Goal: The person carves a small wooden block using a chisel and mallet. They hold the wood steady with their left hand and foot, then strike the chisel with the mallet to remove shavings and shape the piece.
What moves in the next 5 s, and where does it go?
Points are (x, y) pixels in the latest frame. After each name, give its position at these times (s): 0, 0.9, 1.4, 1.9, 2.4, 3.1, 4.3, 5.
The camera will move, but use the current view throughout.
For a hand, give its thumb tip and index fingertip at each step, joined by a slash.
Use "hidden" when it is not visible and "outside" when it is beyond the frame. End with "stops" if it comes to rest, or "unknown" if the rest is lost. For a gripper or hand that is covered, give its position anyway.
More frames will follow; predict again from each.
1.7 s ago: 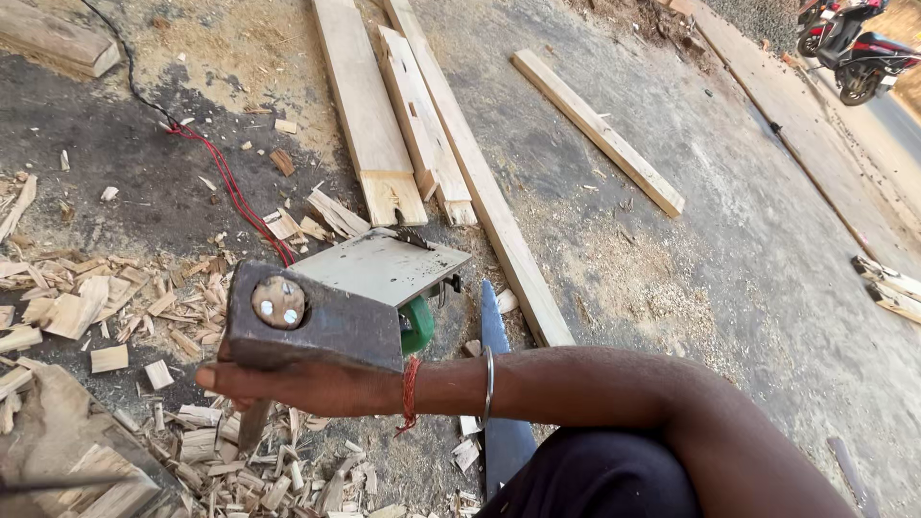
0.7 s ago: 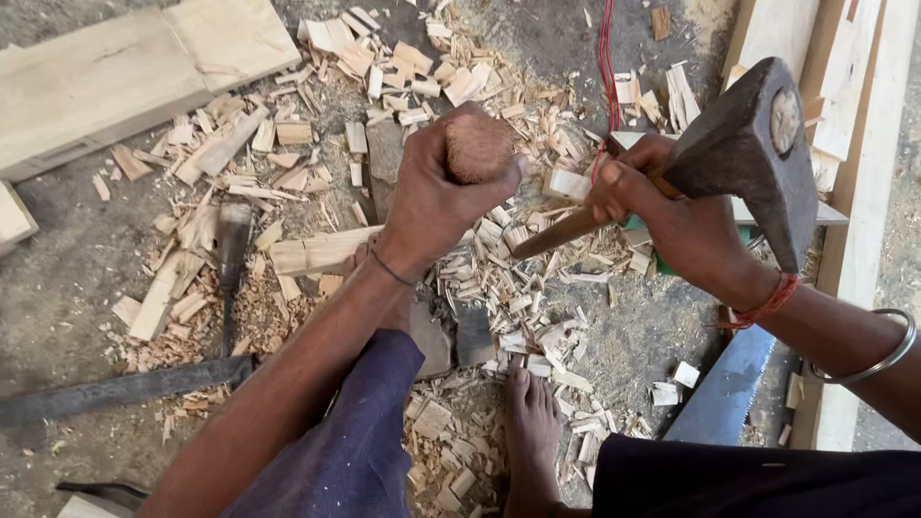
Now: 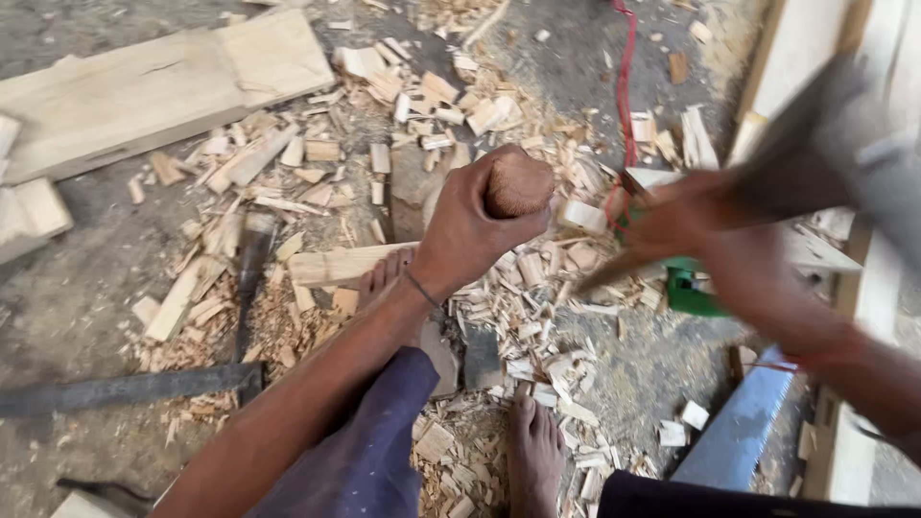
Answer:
iron adze hammer with wooden handle: (784, 170) (594, 188) (591, 190) (578, 208) (688, 143) (669, 164) (592, 211) (621, 171)
wide chisel with frayed wooden handle: (518, 187) (507, 225) (505, 224) (496, 227) (522, 158) (503, 173) (495, 222) (511, 254)
left hand: (558, 219)/(540, 165) (550, 244)/(541, 196) (544, 244)/(535, 204) (541, 256)/(529, 210) (569, 191)/(545, 148) (554, 187)/(523, 164) (545, 241)/(530, 209) (538, 262)/(529, 228)
right hand: (649, 204)/(649, 218) (594, 248)/(576, 219) (591, 253)/(582, 227) (558, 249)/(574, 257) (662, 187)/(679, 251) (652, 205)/(682, 274) (575, 250)/(575, 234) (619, 223)/(619, 269)

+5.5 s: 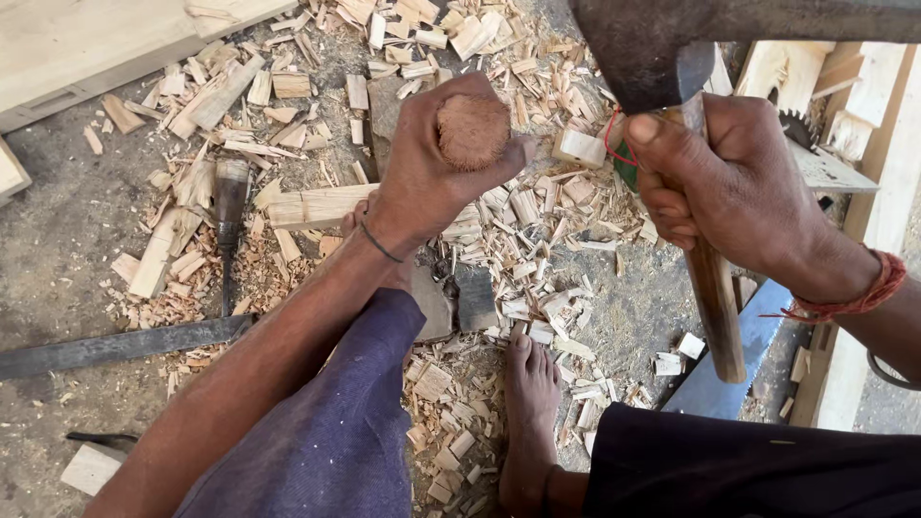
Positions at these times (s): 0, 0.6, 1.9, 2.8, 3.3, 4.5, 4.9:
iron adze hammer with wooden handle: (673, 79) (703, 137) (772, 132) (743, 150) (733, 144) (742, 143) (753, 142)
wide chisel with frayed wooden handle: (472, 132) (498, 163) (349, 50) (229, 201) (288, 176) (214, 206) (291, 148)
small notched wooden block: (353, 203) (353, 203) (353, 203) (381, 178) (377, 195) (385, 193) (314, 211)
left hand: (525, 159)/(494, 96) (539, 197)/(518, 138) (429, 71)/(411, 63) (332, 209)/(343, 174) (350, 222)/(358, 191) (318, 248)/(352, 191) (356, 174)/(335, 146)
right hand: (647, 130)/(666, 199) (584, 191)/(589, 190) (648, 156)/(650, 183) (639, 165)/(640, 186) (629, 160)/(632, 181) (636, 157)/(638, 183) (643, 154)/(649, 183)

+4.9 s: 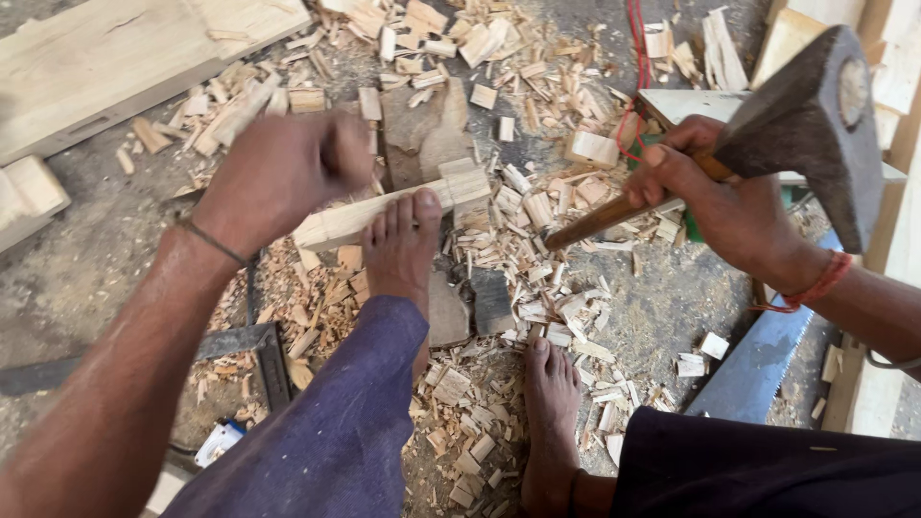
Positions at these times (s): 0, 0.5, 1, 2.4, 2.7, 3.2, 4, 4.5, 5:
iron adze hammer with wooden handle: (770, 137) (773, 130) (770, 130) (821, 100) (651, 125) (712, 76) (709, 83) (726, 72) (700, 45)
wide chisel with frayed wooden handle: (309, 161) (465, 74) (466, 72) (536, 78) (479, 138) (490, 76) (538, 90) (525, 86) (526, 106)
left hand: (372, 183)/(351, 157) (546, 57)/(481, 58) (523, 63)/(494, 70) (571, 112)/(548, 58) (535, 145)/(518, 121) (544, 100)/(526, 84) (573, 128)/(550, 90) (564, 125)/(546, 104) (567, 140)/(551, 110)
right hand: (656, 154)/(664, 182) (663, 148)/(672, 171) (663, 148)/(670, 173) (711, 85)/(691, 76) (590, 161)/(609, 159) (647, 134)/(690, 190) (650, 141)/(683, 191) (685, 123)/(719, 198) (658, 117)/(682, 174)

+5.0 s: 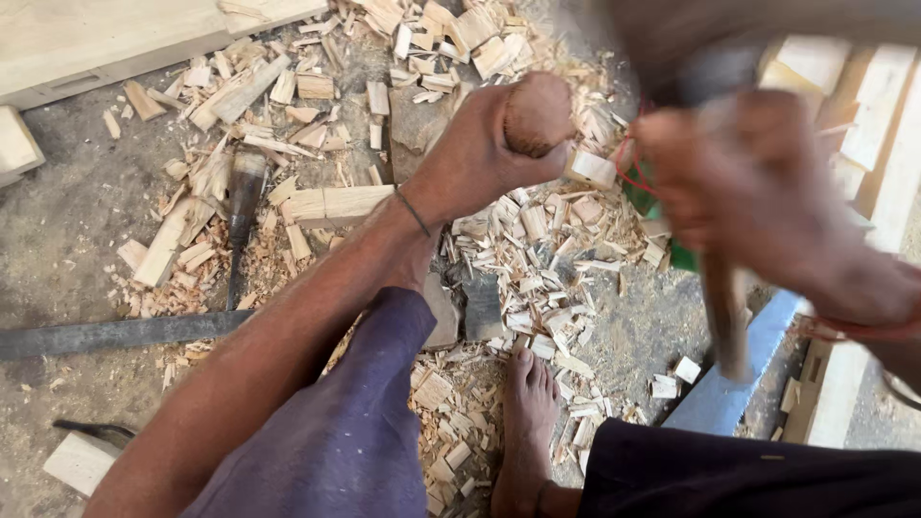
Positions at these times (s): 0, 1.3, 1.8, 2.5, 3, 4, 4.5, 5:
iron adze hammer with wooden handle: (712, 79) (663, 134) (622, 167) (693, 124) (721, 102) (813, 103) (680, 128) (757, 160)
wide chisel with frayed wooden handle: (535, 118) (528, 162) (496, 162) (487, 97) (489, 95) (528, 120) (538, 131) (462, 79)
left hand: (573, 156)/(558, 125) (559, 199)/(559, 148) (536, 190)/(533, 149) (539, 128)/(519, 109) (541, 128)/(523, 104) (562, 160)/(531, 98) (565, 174)/(560, 138) (525, 71)/(497, 90)
right hand: (666, 143)/(682, 200) (615, 182)/(637, 180) (589, 211)/(583, 175) (643, 168)/(696, 233) (656, 140)/(689, 209) (644, 165)/(634, 160) (617, 166)/(595, 167) (655, 169)/(655, 199)

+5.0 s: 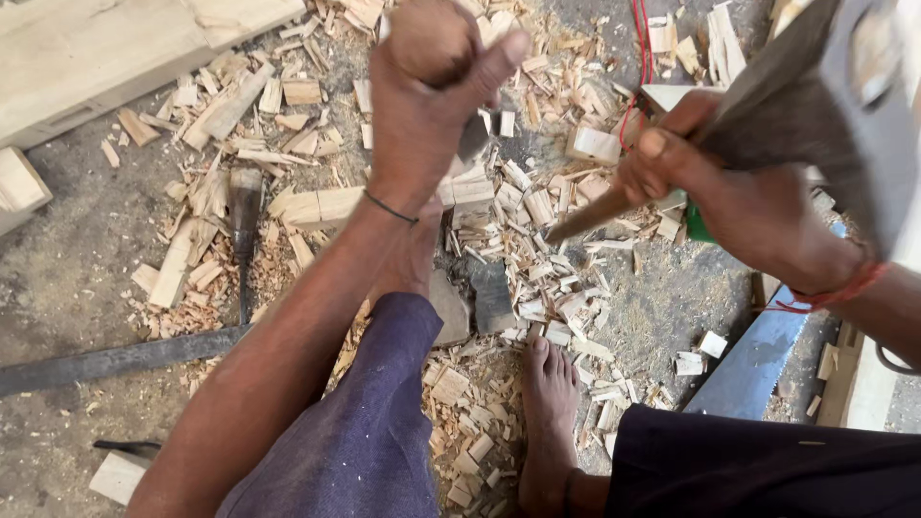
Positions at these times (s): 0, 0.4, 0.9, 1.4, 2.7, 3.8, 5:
iron adze hammer with wooden handle: (770, 122) (760, 133) (751, 134) (747, 137) (807, 60) (785, 74) (671, 115)
wide chisel with frayed wooden handle: (446, 69) (515, 89) (491, 98) (552, 112) (537, 104) (529, 119) (474, 97)
left hand: (510, 53)/(485, 76) (562, 120)/(509, 38) (560, 127)/(524, 87) (594, 148)/(563, 85) (576, 135)/(543, 59) (564, 151)/(543, 96) (528, 107)/(496, 70)
right hand: (659, 142)/(661, 175) (663, 147)/(662, 169) (648, 150)/(646, 172) (641, 169)/(639, 183) (722, 146)/(728, 164) (665, 121)/(683, 171) (614, 176)/(661, 218)

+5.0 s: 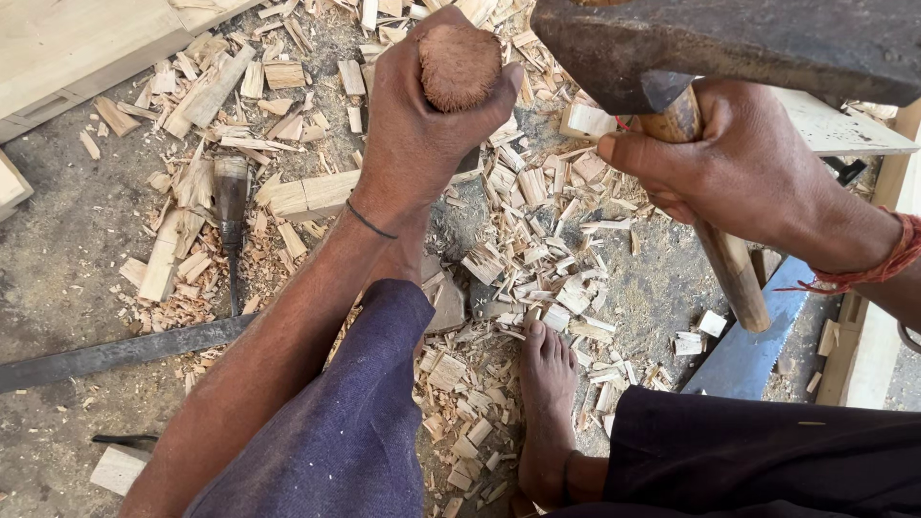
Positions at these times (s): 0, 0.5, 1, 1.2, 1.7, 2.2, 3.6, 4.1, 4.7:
iron adze hammer with wooden handle: (665, 86) (665, 81) (663, 89) (664, 90) (661, 91) (661, 93) (692, 63) (690, 62) (703, 72)
wide chisel with frayed wooden handle: (460, 75) (441, 73) (432, 82) (432, 82) (435, 84) (438, 84) (412, 81) (430, 92) (464, 109)
left hand: (516, 83)/(482, 44) (490, 38)/(456, 25) (471, 30)/(457, 48) (472, 33)/(456, 47) (474, 39)/(460, 40) (490, 48)/(465, 34) (493, 94)/(456, 59) (494, 94)/(461, 71) (527, 118)/(498, 102)
right hand: (608, 153)/(656, 196) (609, 149)/(647, 186) (608, 155)/(648, 195) (608, 156)/(644, 195) (607, 159)/(651, 196) (609, 162)/(659, 202) (642, 135)/(660, 158) (629, 128)/(654, 174) (628, 149)/(667, 194)

